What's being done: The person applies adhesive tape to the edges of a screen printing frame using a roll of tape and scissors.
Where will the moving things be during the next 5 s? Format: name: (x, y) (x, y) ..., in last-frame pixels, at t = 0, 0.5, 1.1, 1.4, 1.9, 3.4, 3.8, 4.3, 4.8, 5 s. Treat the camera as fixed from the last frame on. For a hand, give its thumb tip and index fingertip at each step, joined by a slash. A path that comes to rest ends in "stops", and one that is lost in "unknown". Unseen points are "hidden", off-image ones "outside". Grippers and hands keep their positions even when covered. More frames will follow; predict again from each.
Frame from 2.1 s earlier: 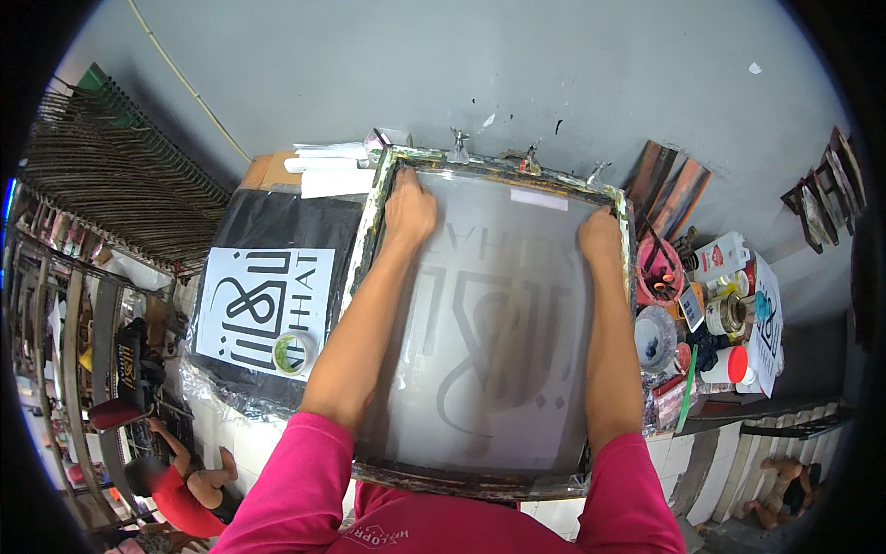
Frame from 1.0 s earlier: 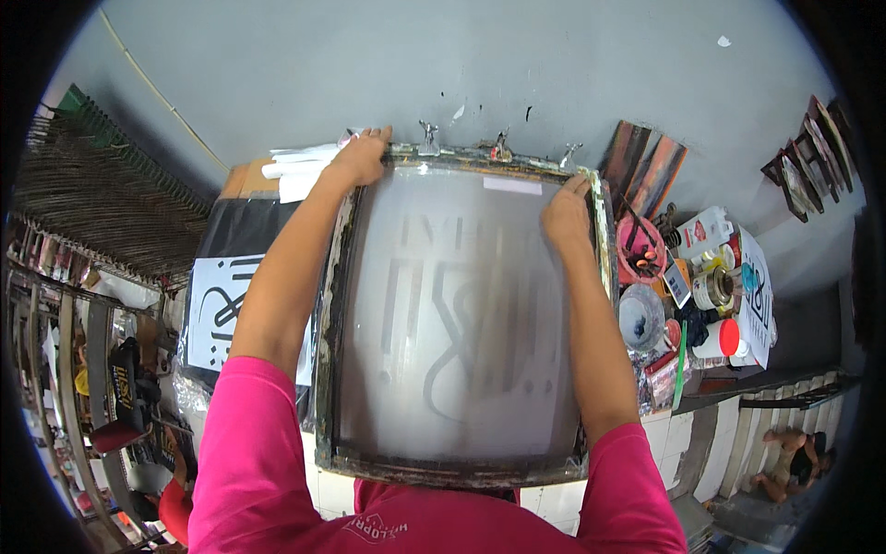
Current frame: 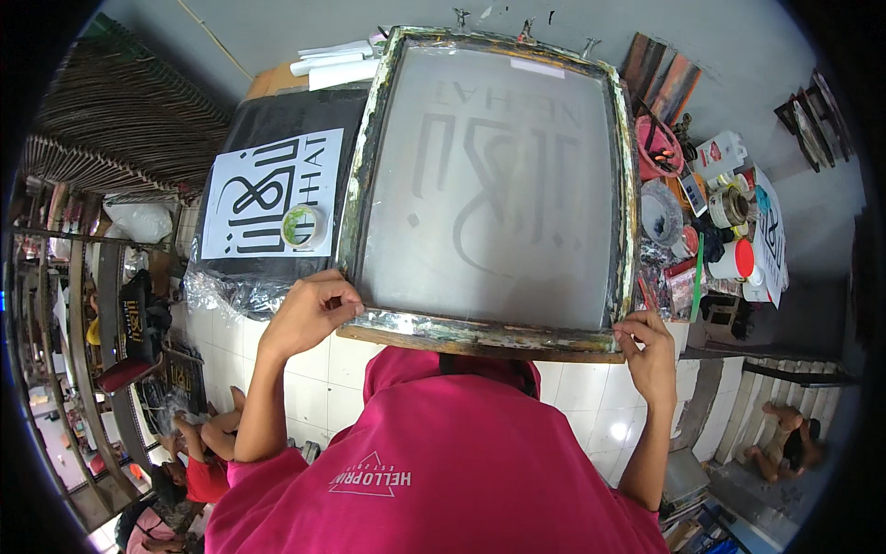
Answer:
left hand: (357, 307)/(355, 304) (346, 327)/(343, 319) (352, 306)/(352, 308) (353, 305)/(352, 303) (357, 301)/(352, 297) (356, 294)/(357, 292) (454, 341)/(467, 286) (431, 348)/(441, 276) (399, 346)/(401, 261) (419, 348)/(431, 285)
right hand: (622, 335)/(619, 326) (611, 357)/(609, 344) (612, 340)/(612, 340) (611, 335)/(613, 333) (605, 327)/(607, 327) (607, 325)/(605, 319) (514, 345)/(521, 310) (527, 358)/(531, 321) (566, 360)/(573, 322) (542, 360)/(549, 326)

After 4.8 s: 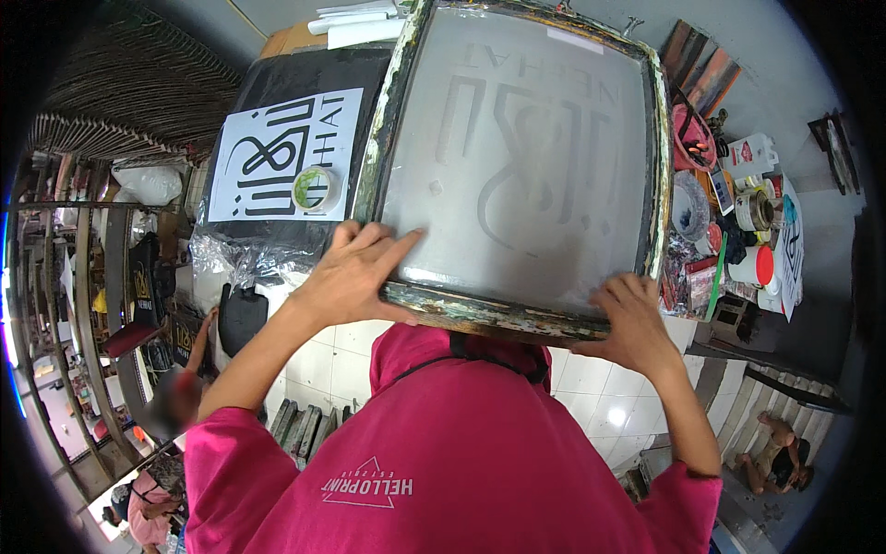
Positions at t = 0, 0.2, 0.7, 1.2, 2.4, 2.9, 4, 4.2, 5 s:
roll of clear tape: (317, 190) (317, 190) (317, 190) (317, 190) (312, 184) (314, 225) (405, 335) (407, 312) (370, 301)
left hand: (412, 322)/(420, 232) (434, 325)/(451, 258) (381, 309)/(350, 234) (392, 310)/(390, 256) (331, 200)/(322, 172) (320, 235)/(318, 211) (398, 333)/(388, 327) (402, 307)/(392, 303) (371, 316)/(376, 271)
right hand: (584, 349)/(595, 309) (560, 347)/(570, 311) (438, 321)/(439, 291) (446, 319)/(443, 293) (618, 354)/(621, 333) (537, 311)/(551, 290) (594, 321)/(593, 319) (621, 322)/(623, 324) (661, 324)/(665, 321)

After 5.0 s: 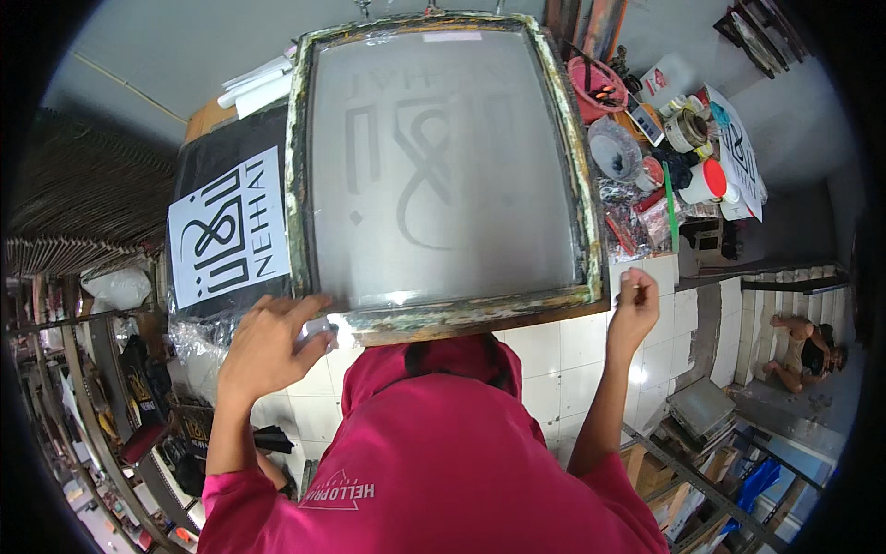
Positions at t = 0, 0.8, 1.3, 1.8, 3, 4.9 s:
roll of clear tape: (321, 334) (307, 340) hidden hidden (452, 244) hidden
scissors: hidden (667, 253) (383, 347) (386, 349) (567, 199) (381, 283)
strip of clear tape: (478, 310) (457, 311) (454, 316) (460, 315) hidden hidden
strip of clear tape: hidden hidden hidden hidden (511, 257) (446, 240)
left hand: (328, 348)/(323, 306) (318, 365)/(329, 311) (336, 338)/(324, 313) (342, 337)/(329, 316) (453, 269)/(470, 216) (333, 274)/(335, 249)
right hand: (622, 274)/(625, 270) (644, 276)/(650, 259) (388, 384)/(398, 351) (392, 381)/(406, 350) (539, 230)/(547, 237) (374, 315)/(395, 301)

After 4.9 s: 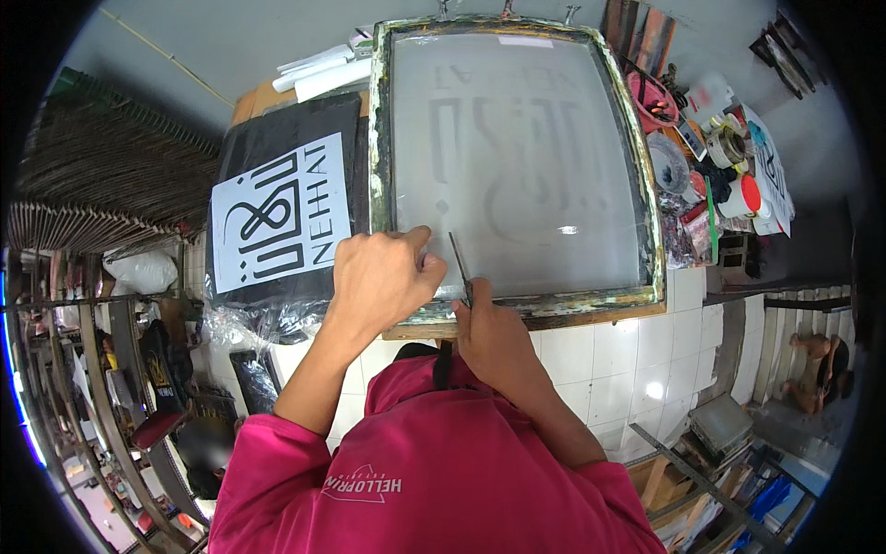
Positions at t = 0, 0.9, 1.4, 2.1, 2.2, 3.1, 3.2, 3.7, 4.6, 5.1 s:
roll of clear tape: hidden (381, 264) (388, 261) (325, 251) stops
scissors: (462, 274) (661, 223) hidden hidden hidden hidden hidden hidden hidden hidden
strip of clear tape: (540, 233) (554, 261) (454, 263) (519, 273) (529, 264) (579, 165) (559, 110) (493, 26) stops
left hand: (424, 261)/(423, 236) (408, 285)/(403, 251) (412, 286)/(419, 250) (389, 274)/(369, 236) (488, 287)/(473, 243) (451, 186)/(445, 176) (423, 133)/(420, 122) (407, 43)/(400, 43) (408, 46)/(401, 47) (407, 43)/(393, 43)
right hand: (456, 307)/(474, 294) (655, 227)/(662, 221) (488, 267)/(486, 254) (524, 273)/(520, 257) (522, 278)/(518, 260) (668, 180)/(667, 166) (649, 133)/(646, 121) (576, 44)/(577, 41) (572, 44)/(579, 51) (570, 45)/(585, 46)

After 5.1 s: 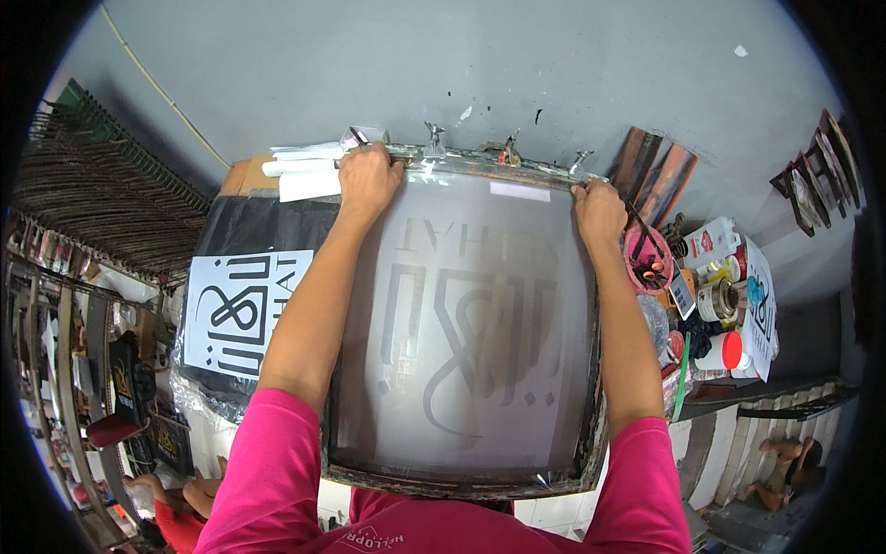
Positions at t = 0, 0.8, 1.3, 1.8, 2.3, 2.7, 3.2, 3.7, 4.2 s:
left hand: (396, 164)/(382, 161) (410, 173)/(391, 146) (397, 170)/(396, 141) (400, 143)/(396, 141) (414, 171)/(401, 140) (383, 172)/(407, 125) (371, 469)/(359, 442) (372, 472)/(376, 467) (367, 470)/(360, 464)
right hand: (575, 188)/(592, 190) (476, 178)/(489, 117) (580, 197)/(605, 175) (585, 177)/(586, 171) (442, 171)/(463, 112) (598, 188)/(615, 144) (562, 477)/(568, 467) (568, 481)/(568, 473) (558, 477)/(560, 468)

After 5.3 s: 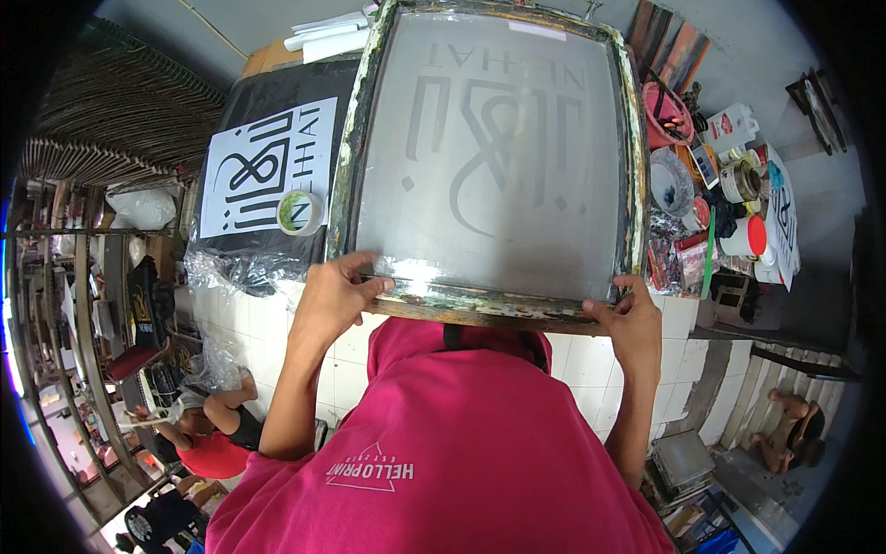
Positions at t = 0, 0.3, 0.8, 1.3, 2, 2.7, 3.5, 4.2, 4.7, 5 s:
screen printing frame: (493, 155) (493, 155) (493, 155) (493, 155) (494, 149) outside (498, 135) stops
left hand: (387, 285)/(375, 263) (360, 290)/(353, 248) (399, 327)/(412, 287) (409, 306)/(422, 273) (408, 308)/(399, 271) unknown
right hand: (595, 305)/(616, 283) (613, 314)/(628, 282) (555, 334)/(568, 303) (486, 316)/(490, 275) (566, 323)/(587, 297) unknown

